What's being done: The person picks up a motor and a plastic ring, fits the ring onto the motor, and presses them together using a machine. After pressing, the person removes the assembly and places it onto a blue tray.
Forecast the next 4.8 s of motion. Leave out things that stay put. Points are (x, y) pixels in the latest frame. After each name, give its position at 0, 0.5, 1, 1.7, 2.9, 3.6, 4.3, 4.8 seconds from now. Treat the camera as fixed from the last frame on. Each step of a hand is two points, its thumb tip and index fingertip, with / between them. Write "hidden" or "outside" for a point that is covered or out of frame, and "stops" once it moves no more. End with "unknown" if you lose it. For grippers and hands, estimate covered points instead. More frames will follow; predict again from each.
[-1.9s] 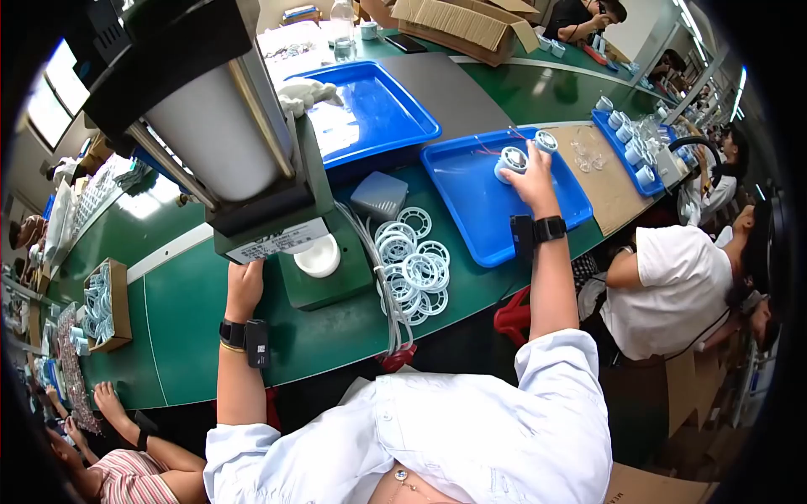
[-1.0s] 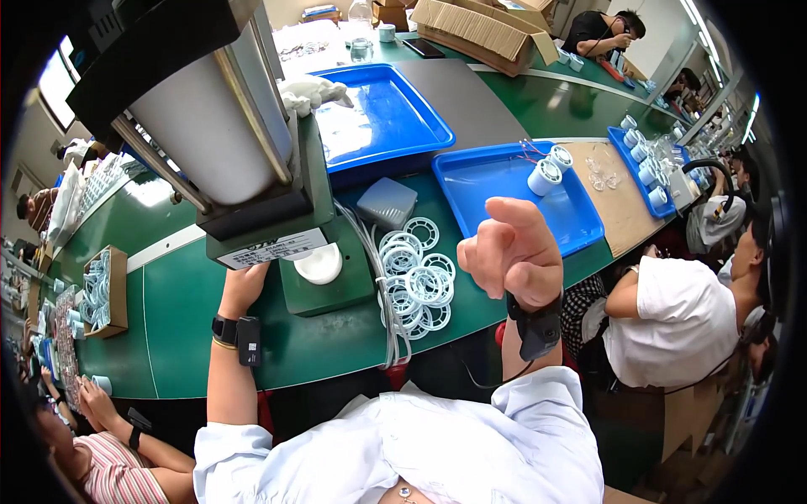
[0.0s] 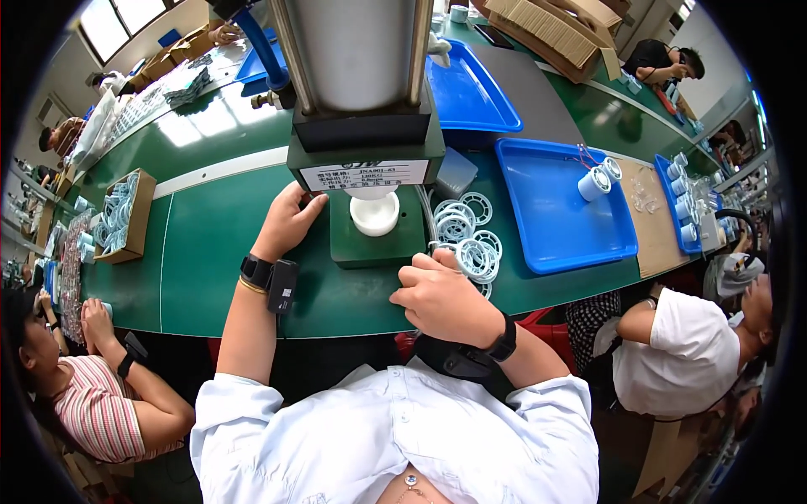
light blue cylindrical motor with wires: hidden hidden hidden (157, 271) (157, 271) (195, 270) (298, 281) (382, 292)
light blue plastic ring: hidden hidden hidden hidden hidden hidden (477, 206) (407, 278)
left hand: (323, 196)/(322, 194) (321, 196)/(319, 194) (322, 199)/(320, 192) (325, 205)/(322, 193) (325, 210)/(325, 192) (200, 265)/(195, 241) (296, 299)/(290, 254) (399, 317)/(383, 263)
right hand: (409, 305)/(397, 302) (416, 246)/(391, 223) (477, 199)/(466, 178) (508, 207)/(504, 188) unknown

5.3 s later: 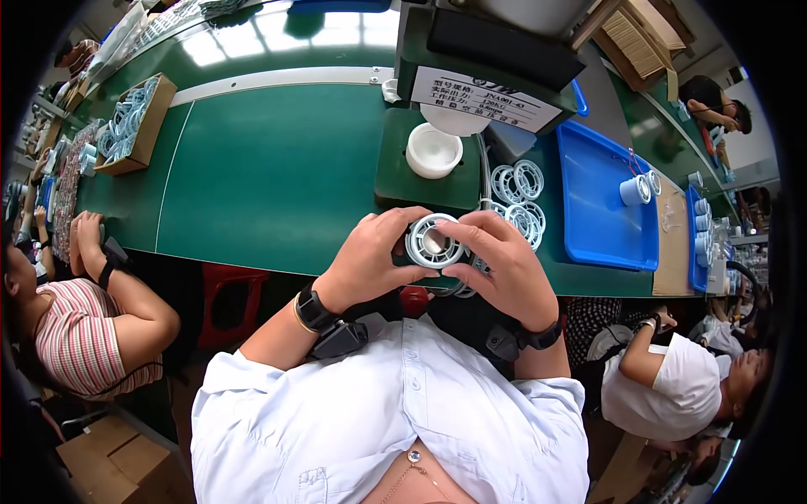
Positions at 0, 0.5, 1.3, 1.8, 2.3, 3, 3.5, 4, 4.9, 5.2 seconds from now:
light blue cylindrical motor with wires: (431, 243) (432, 243) (418, 239) (425, 143) (425, 151) (517, 129) (612, 164) (620, 169) stops
light blue plastic ring: (434, 241) (432, 241) (416, 238) (424, 135) (427, 140) (524, 122) (618, 159) (628, 166) stops
left hand: (429, 272)/(426, 214) (426, 272)/(425, 217) (422, 266)/(415, 210) (432, 163)/(420, 128) (381, 120)/(375, 93) (355, 143)/(356, 124) (352, 141)/(352, 119) (386, 210)/(368, 141) (358, 129)/(353, 106) (360, 138)/(357, 111)
right hand: (447, 271)/(440, 224) (431, 272)/(434, 220) (487, 243)/(504, 195) (537, 207)/(551, 175) (500, 156)/(498, 137) (508, 140)/(531, 108) (602, 166)/(622, 147) (445, 215)/(448, 172) (492, 265)/(497, 218) (473, 249)/(485, 203)

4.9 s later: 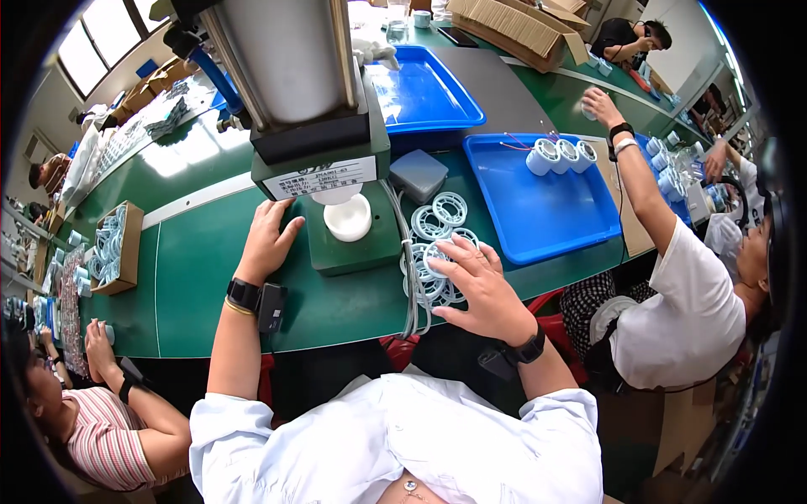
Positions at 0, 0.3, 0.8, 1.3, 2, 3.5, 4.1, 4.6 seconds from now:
light blue cylindrical motor with wires: hidden hidden hidden (175, 276) (181, 288) (376, 305) (376, 303) (352, 215)
light blue plastic ring: hidden hidden hidden (463, 197) (462, 198) (382, 304) (380, 303) (352, 206)
left hand: (296, 220)/(287, 200) (299, 227)/(291, 205) (300, 232)/(295, 206) (307, 241)/(302, 212) (189, 289)/(179, 262) (378, 327)/(364, 282) (378, 328)/(364, 283) (355, 236)/(334, 199)
right hand: (441, 300)/(428, 258) (422, 292)/(418, 247) (455, 206)/(451, 181) (469, 202)/(464, 203) (476, 190)/(467, 196) (385, 332)/(356, 287) (381, 331)/(362, 273) (449, 245)/(456, 200)

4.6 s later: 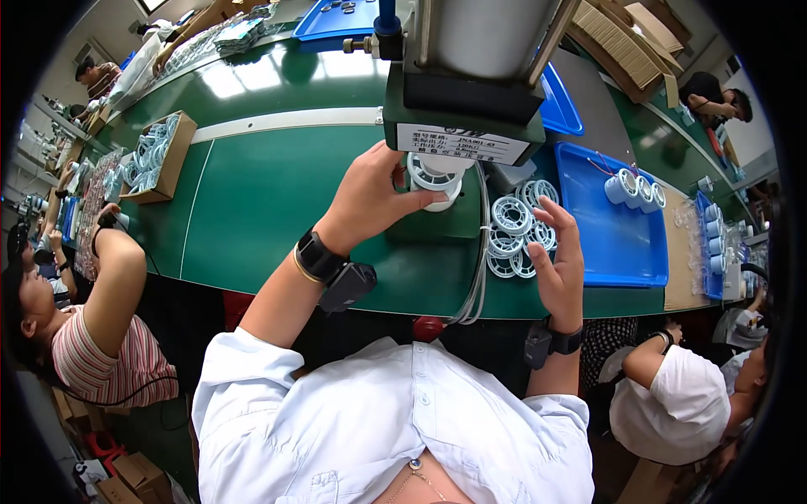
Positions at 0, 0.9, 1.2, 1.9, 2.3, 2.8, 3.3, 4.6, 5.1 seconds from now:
light blue cylindrical motor with wires: (435, 179) (434, 186) (436, 186) (591, 177) (601, 180) stops
light blue plastic ring: (435, 170) (436, 175) (438, 176) (596, 172) (608, 174) stops
left hand: (436, 203)/(423, 158) (372, 160)/(371, 138) (380, 184)/(379, 159) (372, 190)/(373, 157) (382, 194)/(382, 161) (385, 198)/(386, 163) (385, 199)/(388, 163) (378, 194)/(383, 160) unknown
right hand: (528, 243)/(544, 200) (502, 192)/(501, 174) (443, 199)/(449, 154) (579, 184)/(592, 152) (550, 211)/(547, 191) (546, 218)/(545, 197) stops

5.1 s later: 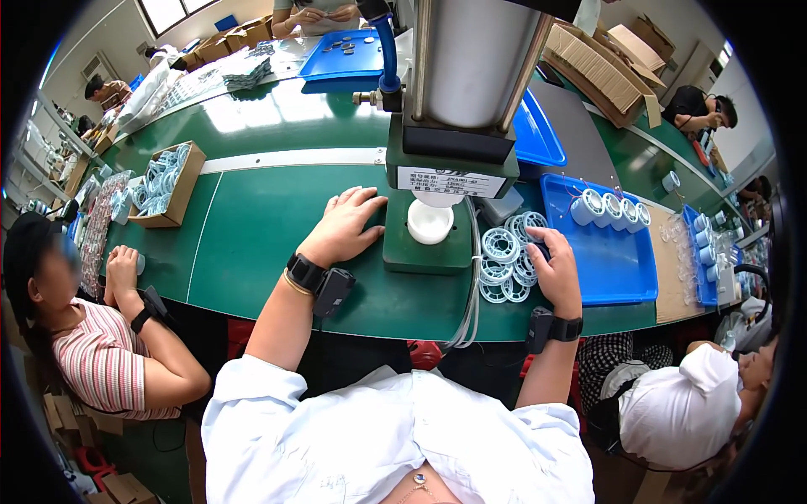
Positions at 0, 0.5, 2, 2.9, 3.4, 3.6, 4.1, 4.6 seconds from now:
light blue cylindrical motor with wires: (136, 263) (136, 263) (198, 249) (437, 300) (435, 298) (436, 299) (417, 219) (432, 218)
light blue plastic ring: hidden hidden (527, 222) (439, 297) (438, 299) (439, 299) (417, 217) (433, 207)

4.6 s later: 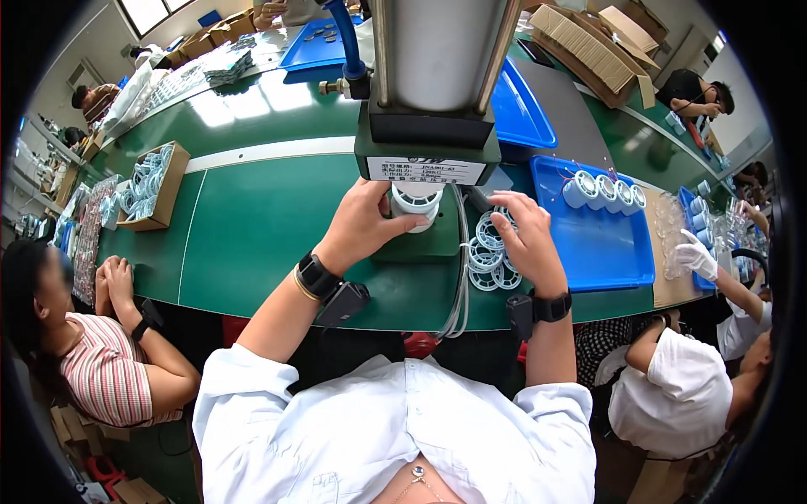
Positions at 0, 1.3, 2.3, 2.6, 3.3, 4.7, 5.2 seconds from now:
light blue cylindrical motor with wires: (415, 207) (564, 194) stops
light blue plastic ring: (416, 195) (570, 190) stops
left hand: (414, 225)/(398, 192) (352, 201)/(348, 179) (350, 212)/(353, 191) (353, 209)/(355, 188) (366, 218)/(367, 186) (367, 219)/(364, 182) (365, 218)/(358, 174)
right hand: (495, 217)/(497, 202) (543, 199)/(569, 167) (515, 212)/(517, 202) (511, 218)/(521, 203) (519, 225)/(530, 215) (514, 224)/(522, 201) (518, 222)/(523, 196)

